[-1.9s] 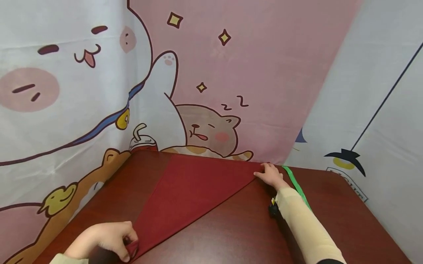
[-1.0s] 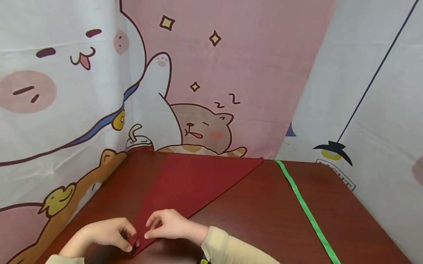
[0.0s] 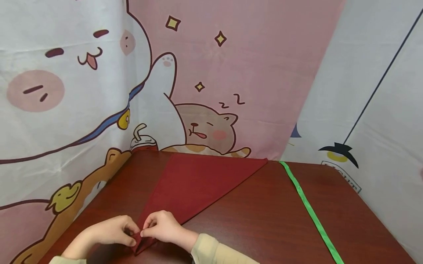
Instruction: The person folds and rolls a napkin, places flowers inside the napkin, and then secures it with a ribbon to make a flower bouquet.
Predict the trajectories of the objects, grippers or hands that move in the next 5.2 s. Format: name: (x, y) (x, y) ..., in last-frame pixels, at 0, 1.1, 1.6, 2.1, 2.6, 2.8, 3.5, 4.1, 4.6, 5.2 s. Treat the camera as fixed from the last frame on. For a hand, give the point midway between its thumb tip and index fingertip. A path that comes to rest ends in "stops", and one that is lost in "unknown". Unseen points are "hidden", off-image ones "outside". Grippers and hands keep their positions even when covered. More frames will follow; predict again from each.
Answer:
right hand: (147, 234) (145, 237) (148, 239) (152, 239) (151, 241) (150, 241) (150, 240) (154, 236) (158, 235) (155, 241)

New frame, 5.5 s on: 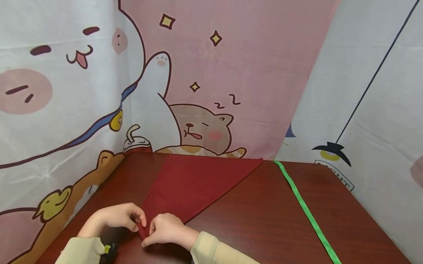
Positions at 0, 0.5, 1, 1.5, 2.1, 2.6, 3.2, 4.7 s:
left hand: (143, 230) (147, 225) (151, 221) (152, 217) (152, 215) (149, 219) (151, 217) (154, 207)
right hand: (153, 245) (157, 240) (161, 234) (164, 232) (164, 230) (160, 235) (162, 235) (168, 227)

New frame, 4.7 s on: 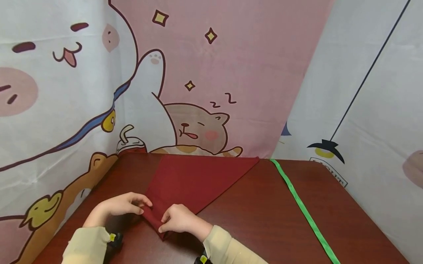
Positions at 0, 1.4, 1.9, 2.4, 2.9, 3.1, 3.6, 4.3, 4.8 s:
left hand: (150, 210) (154, 204) (151, 209) (150, 210) (153, 206) (154, 202) (154, 196) (157, 201) (158, 202)
right hand: (165, 230) (166, 231) (167, 233) (168, 231) (171, 226) (172, 224) (176, 221) (180, 215) (176, 216)

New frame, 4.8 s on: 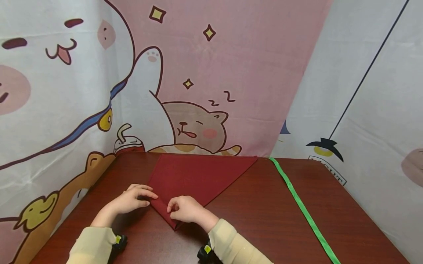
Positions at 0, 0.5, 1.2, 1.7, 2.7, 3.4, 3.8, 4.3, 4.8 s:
left hand: (156, 202) (158, 201) (160, 201) (163, 200) (172, 196) (174, 195) (170, 199) (173, 201) (174, 199)
right hand: (175, 216) (172, 221) (175, 219) (179, 216) (183, 208) (186, 208) (183, 213) (184, 213) (186, 211)

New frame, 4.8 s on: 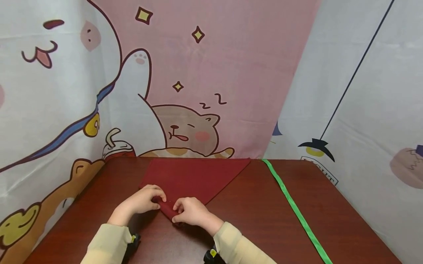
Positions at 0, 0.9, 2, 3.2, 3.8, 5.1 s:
dark red cloth napkin: (182, 182) (182, 181) (184, 180) (186, 179) (190, 178) (192, 178)
left hand: (165, 206) (168, 203) (168, 199) (174, 199) (177, 197) (181, 199)
right hand: (178, 217) (178, 215) (184, 211) (185, 207) (189, 206) (194, 204)

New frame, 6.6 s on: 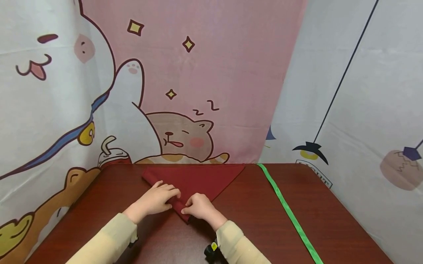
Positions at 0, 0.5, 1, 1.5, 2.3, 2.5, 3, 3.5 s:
dark red cloth napkin: (187, 183) (188, 182) (189, 181) (190, 180) (193, 180) stops
left hand: (178, 203) (182, 203) (183, 202) (186, 199) (185, 197) (185, 197) (187, 196) (188, 196)
right hand: (188, 212) (191, 208) (188, 208) (191, 207) (196, 202) (197, 202) (198, 201) (195, 206)

